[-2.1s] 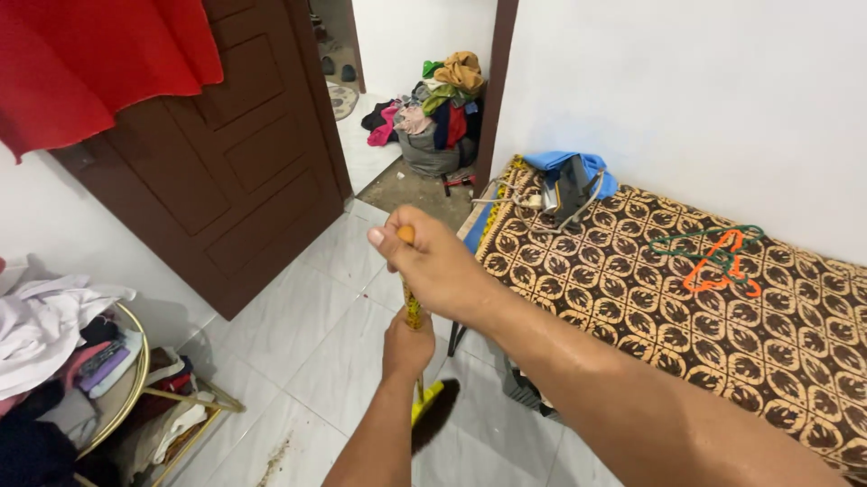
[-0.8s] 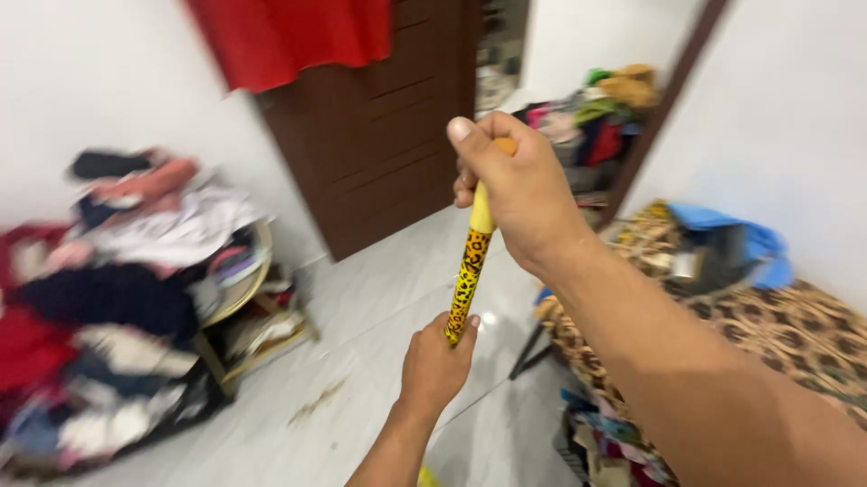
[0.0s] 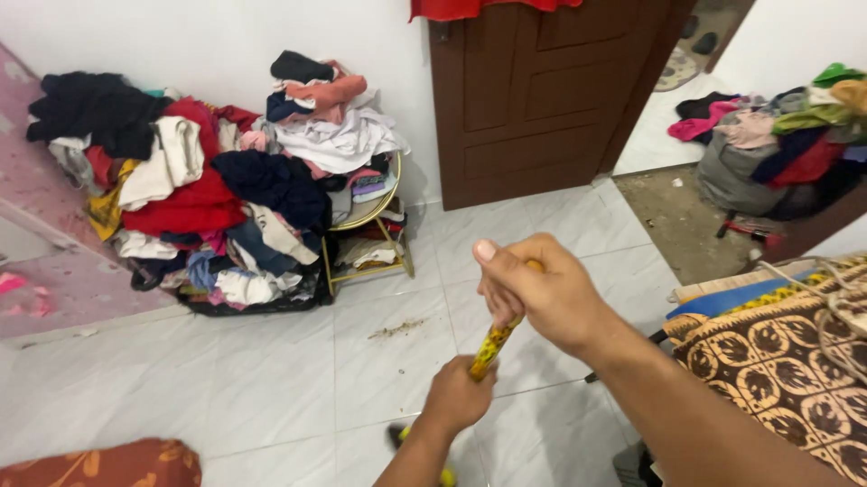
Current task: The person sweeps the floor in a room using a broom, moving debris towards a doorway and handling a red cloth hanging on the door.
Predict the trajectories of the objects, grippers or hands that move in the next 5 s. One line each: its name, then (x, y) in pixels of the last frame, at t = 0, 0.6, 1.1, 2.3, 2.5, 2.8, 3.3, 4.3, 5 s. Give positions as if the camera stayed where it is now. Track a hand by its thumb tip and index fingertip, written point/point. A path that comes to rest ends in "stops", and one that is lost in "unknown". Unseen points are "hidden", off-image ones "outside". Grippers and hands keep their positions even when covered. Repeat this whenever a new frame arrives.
yellow broom with leopard-print handle: (481, 365) (398, 291) (246, 417) (213, 363) (243, 346) (323, 270) (272, 196) (220, 180) (272, 194)
left hand: (495, 368)/(485, 373) (436, 313)/(416, 337) (282, 426)/(273, 433) (266, 361)/(242, 363) (289, 352)/(275, 360) (368, 285)/(364, 300) (328, 223)/(321, 243) (279, 208)/(282, 222) (308, 226)/(300, 231)
right hand: (486, 244)/(523, 308) (385, 100)/(422, 188) (232, 344)/(252, 384) (212, 285)/(215, 303) (239, 273)/(247, 296) (272, 186)/(297, 218) (192, 71)/(223, 109) (143, 109)/(160, 134) (268, 103)/(280, 130)

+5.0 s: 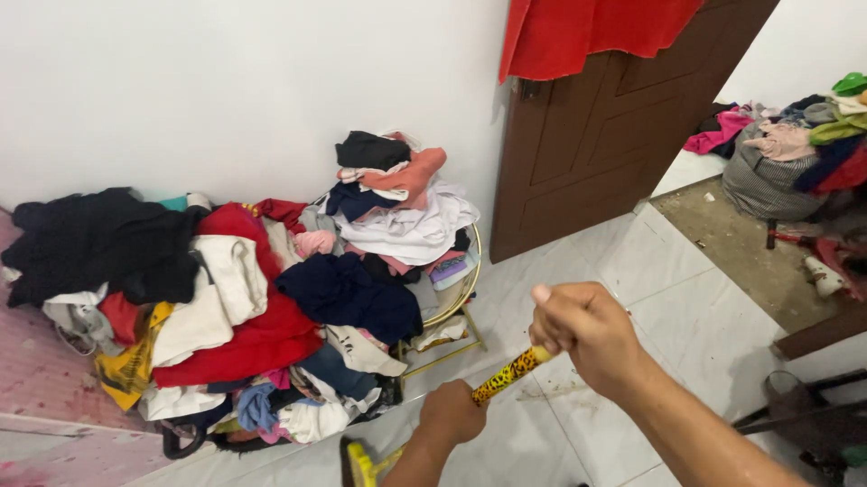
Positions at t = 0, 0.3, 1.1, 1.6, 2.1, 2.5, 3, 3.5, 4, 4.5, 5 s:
yellow broom with leopard-print handle: (482, 392) (595, 335) (621, 299) (743, 255) (729, 299) (823, 237) (818, 244) (839, 218) (821, 260) outside outside
left hand: (490, 401)/(469, 403) (590, 348)/(575, 356) (594, 326)/(580, 330) (717, 285)/(691, 295) (700, 334)/(670, 341) (804, 272)/(770, 288) (793, 304)/(753, 308) (828, 276)/(802, 278) (797, 325)/(774, 326) outside/(857, 278) outside
right hand: (543, 289)/(576, 334) (655, 232)/(688, 280) (713, 207)/(735, 244) outside (836, 167)/(863, 208) outside outside outside outside outside outside

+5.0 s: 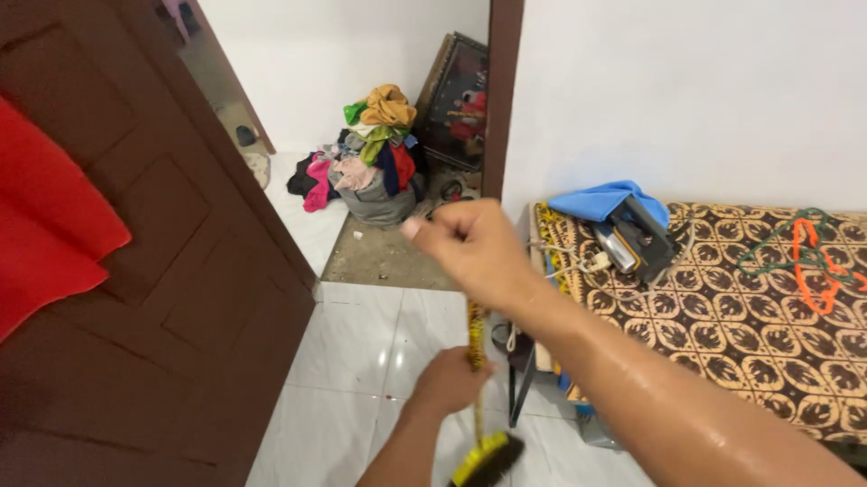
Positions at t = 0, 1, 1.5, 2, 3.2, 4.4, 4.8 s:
yellow broom with leopard-print handle: (477, 357) (391, 401) (351, 485) (324, 438) outside outside outside
left hand: (495, 368)/(484, 373) (403, 439)/(382, 439) outside (358, 436)/(346, 436) outside outside outside
right hand: (410, 227)/(452, 265) (377, 231)/(392, 259) (290, 402)/(332, 421) (201, 316)/(277, 349) outside outside outside

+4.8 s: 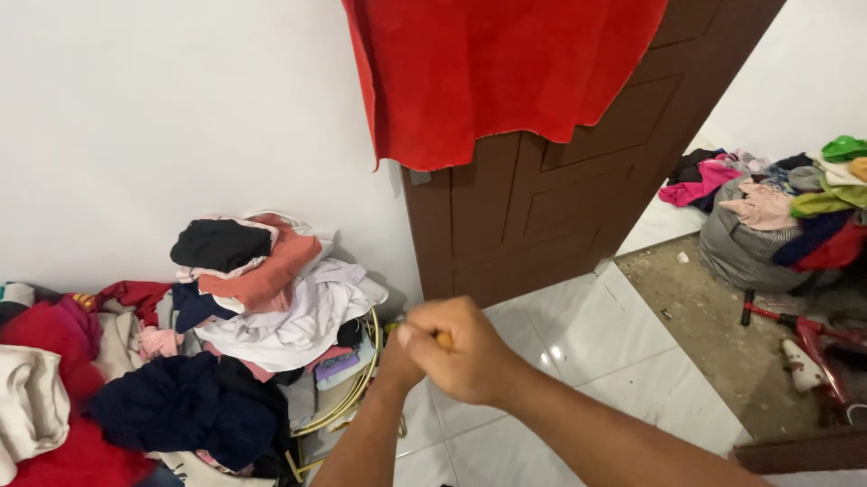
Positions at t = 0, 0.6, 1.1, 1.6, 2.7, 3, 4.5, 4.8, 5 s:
yellow broom with leopard-print handle: (431, 338) (472, 377) (464, 387) (517, 408) (593, 413) (649, 398) (601, 447) (600, 439) (634, 447)
left hand: (447, 334)/(443, 325) (485, 388)/(476, 369) (465, 385)/(474, 375) (522, 422)/(510, 407) (588, 432)/(580, 410) (648, 421)/(616, 404) (610, 456)/(583, 444) (599, 463)/(564, 441) (623, 482)/(586, 460)
right hand: (408, 331)/(436, 352) (478, 370)/(515, 380) (484, 408)/(527, 420) (557, 394)/(594, 429) (637, 365)/(666, 425) (837, 313)/outside (650, 408)/(691, 463) (726, 313)/(718, 347) (740, 326)/(748, 374)

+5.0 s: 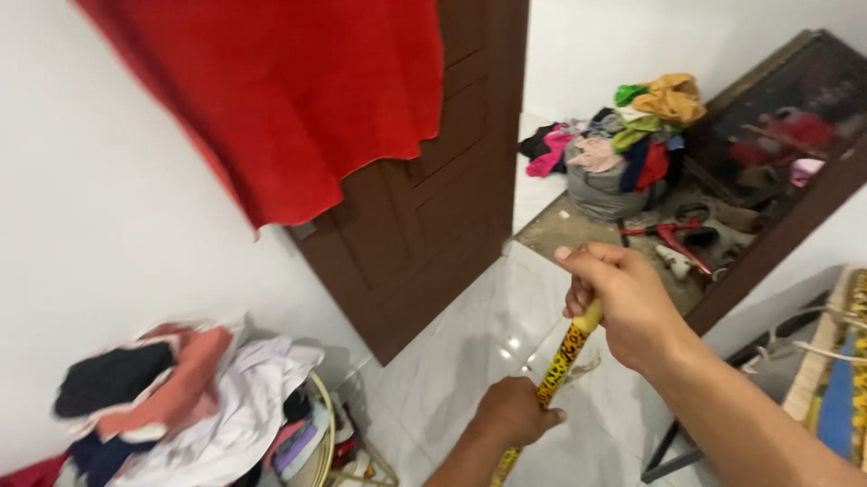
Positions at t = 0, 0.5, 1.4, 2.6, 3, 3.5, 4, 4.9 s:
yellow broom with leopard-print handle: (550, 384) (677, 261) (734, 174) (721, 150) (704, 159) (705, 144) (670, 101) (573, 163)
left hand: (564, 419)/(533, 416) (691, 286)/(664, 297) (726, 219)/(710, 221) (736, 188)/(705, 198) (715, 182)/(693, 193) (706, 176)/(689, 186) (662, 138)/(649, 137) (573, 197)/(563, 198)
right hand: (564, 254)/(585, 287) (690, 158)/(714, 206) (787, 55)/(794, 95) (761, 4)/(761, 35) (689, 44)/(714, 68) (705, 34)/(732, 58) outside (592, 66)/(599, 103)

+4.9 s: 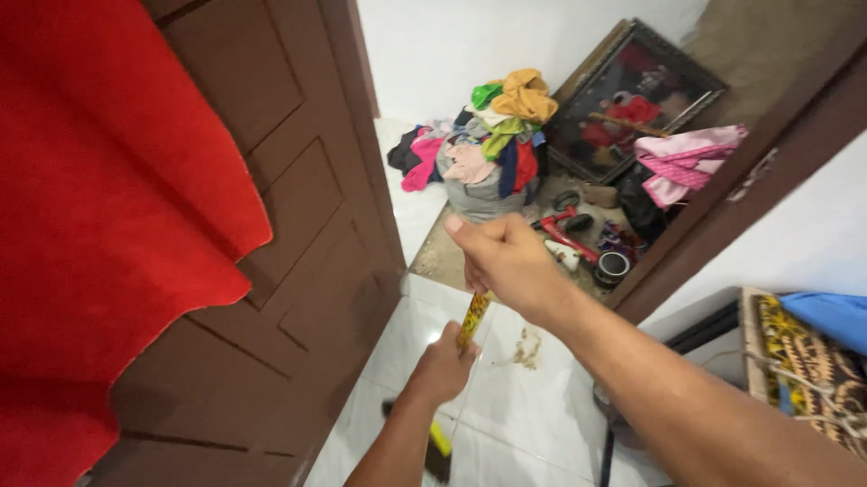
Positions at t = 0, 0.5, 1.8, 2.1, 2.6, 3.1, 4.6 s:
yellow broom with leopard-print handle: (466, 335) (474, 352) (571, 333) (605, 295) (652, 226) (627, 277) (686, 245)
left hand: (477, 347)/(463, 346) (486, 373)/(471, 365) (574, 362)/(566, 348) (603, 319)/(594, 307) (648, 258)/(637, 253) (637, 295)/(629, 282) (678, 276)/(657, 272)
right hand: (455, 221)/(485, 278) (502, 173)/(536, 228) (611, 177)/(628, 226) (635, 173)/(655, 227) (695, 87)/(713, 158) (627, 197)/(661, 243) (788, 57)/(796, 118)

